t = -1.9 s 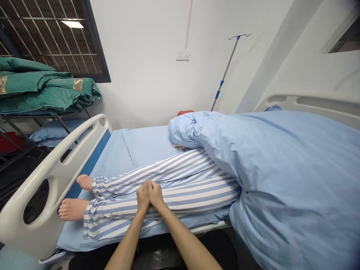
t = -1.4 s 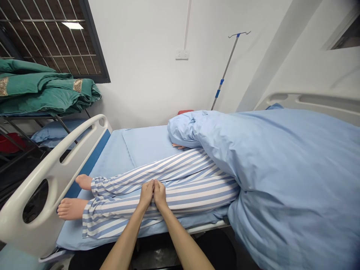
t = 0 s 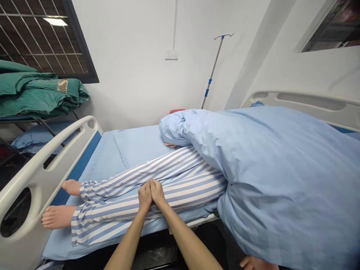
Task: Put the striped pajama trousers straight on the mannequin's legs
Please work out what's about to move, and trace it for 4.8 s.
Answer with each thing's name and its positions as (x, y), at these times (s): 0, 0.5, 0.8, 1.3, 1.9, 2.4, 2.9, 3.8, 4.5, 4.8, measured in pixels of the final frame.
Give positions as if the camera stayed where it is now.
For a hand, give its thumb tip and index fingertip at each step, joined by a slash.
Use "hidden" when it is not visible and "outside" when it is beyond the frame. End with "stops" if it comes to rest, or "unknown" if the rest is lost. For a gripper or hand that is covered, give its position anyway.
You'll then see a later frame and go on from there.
blue and white striped pajama trousers: (152, 192) (152, 192) (151, 191) (152, 191) (152, 192) (154, 190) (154, 190) (156, 190) stops
left hand: (148, 182)/(152, 191) (154, 178)/(155, 188) (157, 179)/(160, 187) (158, 180)/(162, 187) (163, 178)/(166, 187) (168, 175)/(170, 185) (172, 176)/(176, 184) (180, 172)/(182, 181) (185, 168)/(185, 177) (188, 172)/(191, 182)
right hand: (151, 179)/(150, 188) (157, 179)/(154, 188) (159, 178)/(157, 186) (160, 179)/(158, 187) (168, 174)/(167, 183) (171, 176)/(170, 185) (175, 173)/(175, 182) (184, 173)/(181, 180) (189, 172)/(186, 179) (193, 170)/(191, 178)

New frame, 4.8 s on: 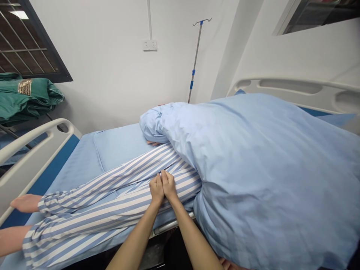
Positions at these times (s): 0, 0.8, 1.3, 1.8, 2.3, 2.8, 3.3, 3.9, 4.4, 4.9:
blue and white striped pajama trousers: (123, 197) (124, 194) (124, 194) (123, 194) (123, 195) (123, 198) (126, 196) (134, 194) (113, 203) (101, 204)
left hand: (159, 173)/(163, 184) (164, 168)/(167, 179) (168, 170)/(173, 179) (173, 166)/(177, 176) (178, 164)/(181, 174) (181, 165)/(185, 175) (145, 175)/(149, 186) unknown
right hand: (163, 171)/(162, 180) (171, 170)/(170, 178) (171, 168)/(172, 177) (179, 165)/(179, 173) (182, 164)/(179, 171) (183, 164)/(181, 170) (188, 165)/(186, 166) (182, 168)/(182, 172) (130, 180)/(134, 186) (44, 216)/(46, 225)

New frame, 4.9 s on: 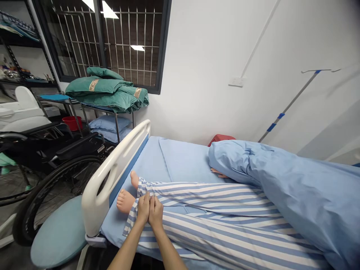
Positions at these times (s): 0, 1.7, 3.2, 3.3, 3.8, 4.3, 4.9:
blue and white striped pajama trousers: (201, 218) (206, 219) (211, 219) stops
left hand: (149, 191)/(150, 200) (160, 195)/(162, 202) unknown
right hand: (152, 196)/(149, 204) (164, 195)/(159, 203) (182, 197)/(175, 204) (183, 198)/(177, 204) (193, 201)/(186, 208) (197, 203)/(190, 210) (207, 204)/(201, 212)

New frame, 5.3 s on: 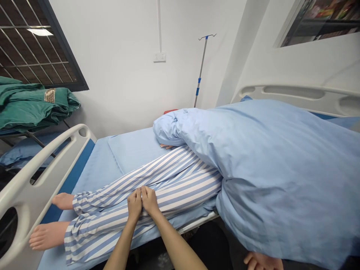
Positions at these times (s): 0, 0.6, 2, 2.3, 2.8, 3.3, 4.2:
left hand: (140, 189)/(142, 196) (144, 187)/(147, 194) (157, 181)/(160, 189) (160, 180)/(163, 188) (162, 181)/(166, 188) (170, 178)/(173, 185) (177, 175)/(180, 182)
right hand: (143, 186)/(141, 195) (146, 184)/(144, 192) (161, 181)/(157, 189) (165, 177)/(163, 186) (166, 180)/(164, 187) (173, 174)/(172, 183) (181, 173)/(180, 181)

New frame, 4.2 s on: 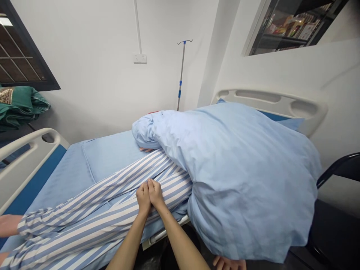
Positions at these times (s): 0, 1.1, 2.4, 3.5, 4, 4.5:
blue and white striped pajama trousers: (114, 207) (115, 206) (117, 204) (121, 205) (118, 209) (115, 210)
left hand: (147, 181)/(150, 189) (155, 177)/(160, 184) (173, 166)/(177, 175) (121, 190)/(122, 200) (47, 226)/(51, 237) (54, 231)/(60, 234)
right hand: (150, 179)/(149, 188) (157, 174)/(157, 183) (176, 166)/(172, 171) (174, 171)/(175, 177) (171, 172)/(173, 177) (157, 177)/(162, 181)

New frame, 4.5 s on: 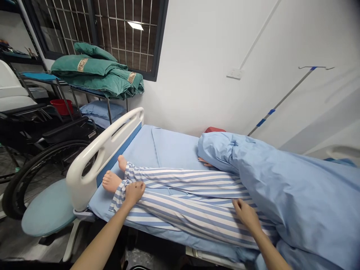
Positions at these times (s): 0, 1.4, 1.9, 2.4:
right hand: (231, 200)/(235, 208) (117, 171)/(123, 159) (130, 178)/(133, 169) (132, 178)/(133, 170)

